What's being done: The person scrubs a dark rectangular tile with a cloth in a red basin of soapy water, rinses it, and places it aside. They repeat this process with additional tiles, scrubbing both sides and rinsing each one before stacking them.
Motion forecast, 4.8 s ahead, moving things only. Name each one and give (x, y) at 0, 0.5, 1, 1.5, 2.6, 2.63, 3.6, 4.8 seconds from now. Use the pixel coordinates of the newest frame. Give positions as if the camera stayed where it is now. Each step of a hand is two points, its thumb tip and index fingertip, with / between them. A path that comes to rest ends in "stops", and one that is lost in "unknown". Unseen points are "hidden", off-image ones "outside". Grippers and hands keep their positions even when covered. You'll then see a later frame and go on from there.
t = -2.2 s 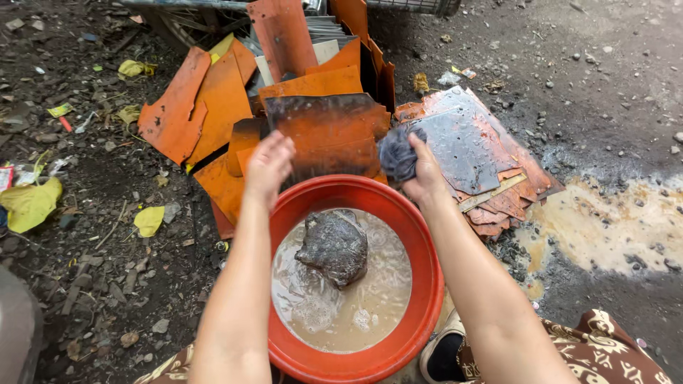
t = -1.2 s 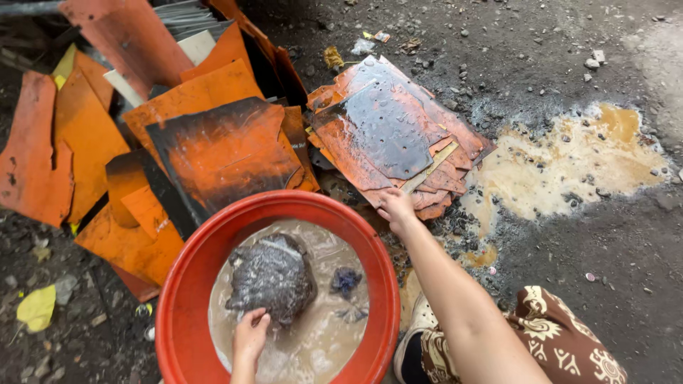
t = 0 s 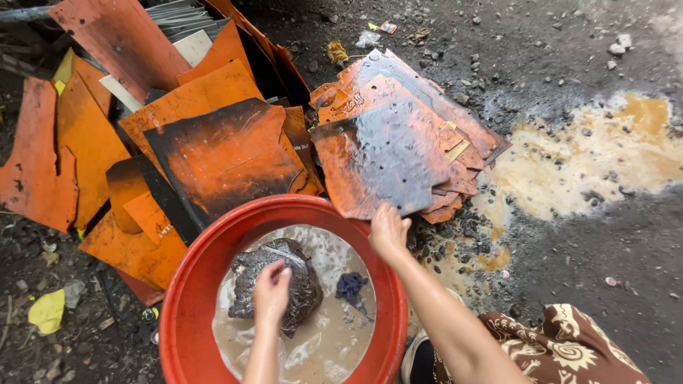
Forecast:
dark blue-grey cloth: (350, 287) (343, 305) (336, 322) (329, 340) (244, 281) (246, 278) (271, 281) (274, 261)
orange and black tile with holes and a crack: (379, 162) (335, 224) (268, 272) (270, 268) (247, 306) (247, 306) (266, 275) (268, 266)
left hand: (287, 272)/(282, 263) (291, 265)/(292, 260) (219, 330)/(222, 323) (236, 340)/(216, 341) (230, 268)/(231, 269) (231, 267)/(232, 268) (288, 296)/(285, 278) (271, 312)/(225, 279)
right hand: (377, 232)/(384, 212) (326, 304)/(322, 297) (349, 310)/(340, 285) (340, 363)/(327, 354) (232, 267)/(234, 255) (239, 263)/(240, 251) (306, 280)/(308, 260) (274, 273)/(275, 239)

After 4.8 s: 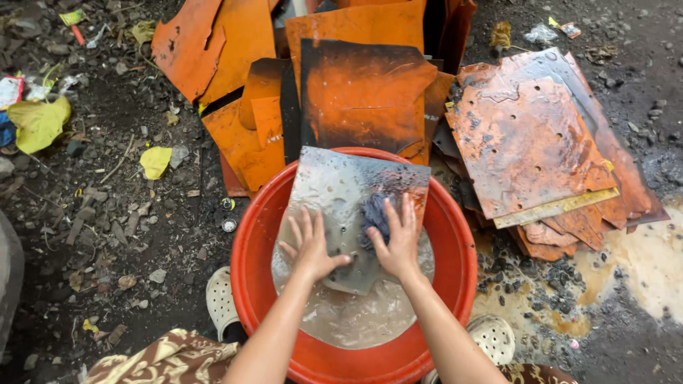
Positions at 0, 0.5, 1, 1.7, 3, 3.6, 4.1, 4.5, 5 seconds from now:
dark blue-grey cloth: (377, 219) (357, 215) (355, 225) (371, 208) (355, 175) (297, 159) (353, 178) (392, 192) (412, 283)
left hand: (347, 261)/(318, 210) (347, 272)/(310, 213) (346, 272)/(310, 214) (350, 269)/(312, 213) (353, 269)/(315, 212) (351, 270)/(319, 213) (355, 271)/(323, 214) stops
right hand: (371, 229)/(388, 199) (352, 237)/(348, 217) (354, 241)/(348, 225) (372, 223)/(365, 207) (346, 188)/(353, 175) (296, 172)/(294, 160) (351, 191)/(351, 183) (385, 203)/(387, 195) (414, 292)/(416, 286)

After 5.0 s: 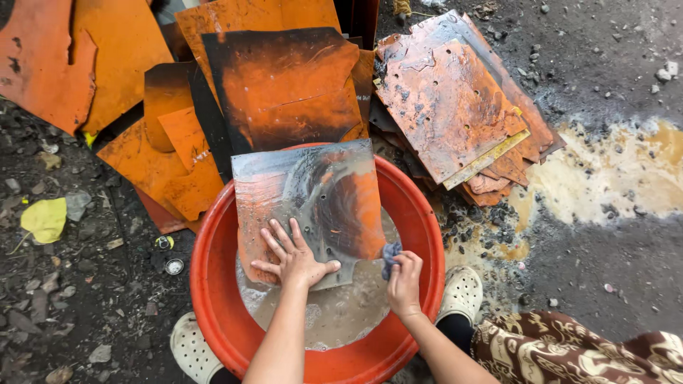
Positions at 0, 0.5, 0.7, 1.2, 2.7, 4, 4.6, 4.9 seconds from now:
dark blue-grey cloth: (392, 258) (371, 280) (352, 303) (333, 241) (288, 237) (331, 162) (315, 169) (271, 210)
orange and black tile with holes and a crack: (309, 215) (308, 212) (304, 220) (300, 206) (319, 197) stops
left hand: (340, 268)/(288, 219) (323, 286)/(312, 245) (315, 302)/(306, 267) (291, 265)/(249, 271) (303, 260)/(272, 261) stops
right hand: (396, 266)/(396, 259) (358, 316)/(358, 282) (354, 325)/(340, 307) (340, 265)/(336, 247) (296, 246)/(287, 231) (323, 178)/(320, 164) (304, 181)/(309, 172) (266, 215)/(272, 203)

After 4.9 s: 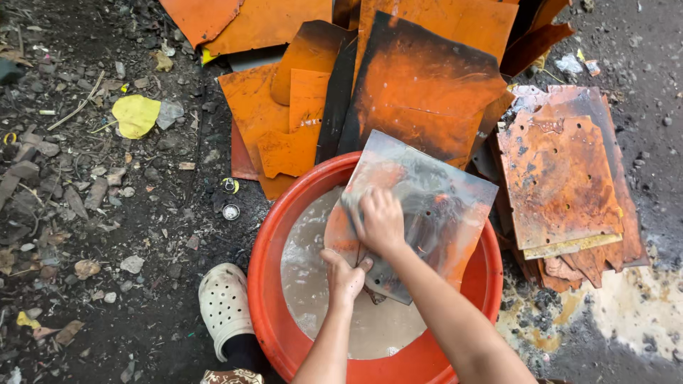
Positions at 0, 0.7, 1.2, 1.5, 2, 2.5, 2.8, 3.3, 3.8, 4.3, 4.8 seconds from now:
dark blue-grey cloth: (368, 208) (420, 255) (418, 273) (421, 240) (446, 165) (355, 201) (400, 166) (445, 199) (415, 285) (414, 305) (364, 335)
orange and black tile with holes and a crack: (412, 215) (414, 218) (422, 229) (420, 233) (416, 217) (412, 216) (404, 218) (402, 216) (414, 221) (421, 228) (427, 230)
left hand: (369, 262)/(337, 256) (364, 257)/(322, 246) (363, 262)/(322, 251) (363, 263)/(324, 250) (367, 258)/(332, 249) (366, 259)/(331, 248) (365, 255)/(329, 243) (365, 256)/(331, 246) (362, 256)/(319, 244) (341, 292)/(327, 279) (321, 281)/(322, 283)
right hand: (361, 211)/(372, 203) (416, 261)/(425, 255) (418, 278)/(425, 273) (419, 246)/(428, 240) (437, 172)/(442, 157) (357, 212)/(355, 192) (389, 171)/(385, 158) (423, 203)/(421, 191) (415, 301)/(406, 278) (387, 335)/(396, 302) (363, 342)/(360, 317)

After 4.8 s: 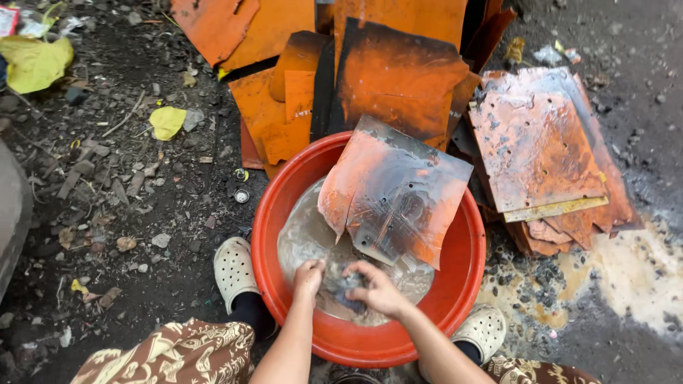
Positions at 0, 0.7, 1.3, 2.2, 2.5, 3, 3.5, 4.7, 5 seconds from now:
dark blue-grey cloth: (350, 290) (340, 221) (337, 184) (381, 220) (392, 246) (442, 287) (484, 266) (434, 272) (407, 280)
orange and black tile with holes and a crack: (395, 194) (380, 198) (375, 194) (378, 192) (384, 196) (397, 222) (442, 222) (380, 188) (386, 179)
left hand: (321, 262)/(323, 265) (340, 251)/(337, 244) (337, 248)/(333, 240) (331, 247)/(326, 242) (330, 248)/(324, 244) (327, 254)/(328, 248) (405, 291)/(406, 252) (333, 236)/(315, 221) (373, 240)/(361, 208)
right hand: (349, 296)/(345, 275) (342, 244)/(330, 226) (326, 193)/(329, 185) (366, 234)/(369, 231) (387, 264)/(389, 256) (435, 278)/(435, 269) (476, 248)/(478, 248) (438, 261)/(449, 263) (393, 286)/(405, 263)

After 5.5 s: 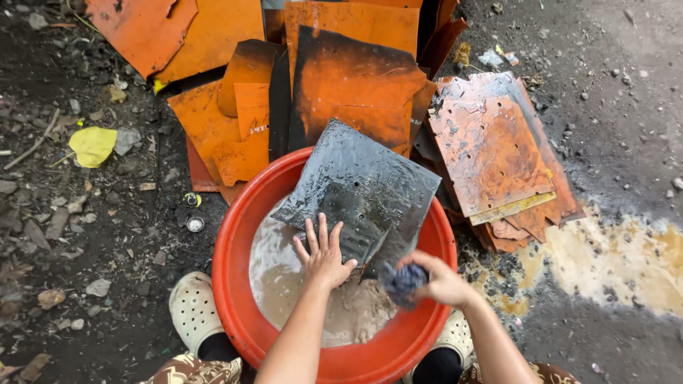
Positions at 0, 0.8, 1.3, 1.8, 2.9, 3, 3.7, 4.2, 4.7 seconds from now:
dark blue-grey cloth: (404, 283) (391, 195) (404, 198) (408, 214) (372, 171) (350, 172) (324, 139) (300, 126) (382, 176)
orange and black tile with holes and a crack: (360, 197) (356, 198) (354, 194) (358, 198) (354, 201) (353, 197) (346, 190) (347, 185) (338, 188)
left hand: (354, 263)/(335, 219) (356, 263)/(322, 217) (355, 266)/(319, 218) (359, 267)/(321, 219) (361, 265)/(321, 221) (360, 265)/(320, 222) (356, 256)/(320, 217) stops
right hand: (411, 293)/(396, 266) (385, 210)/(387, 191) (390, 208)/(392, 193) (393, 219)/(400, 208) (365, 174)/(378, 161) (342, 181)/(355, 164) (324, 156)/(326, 135) (299, 141)/(298, 121) (373, 179)/(377, 161)

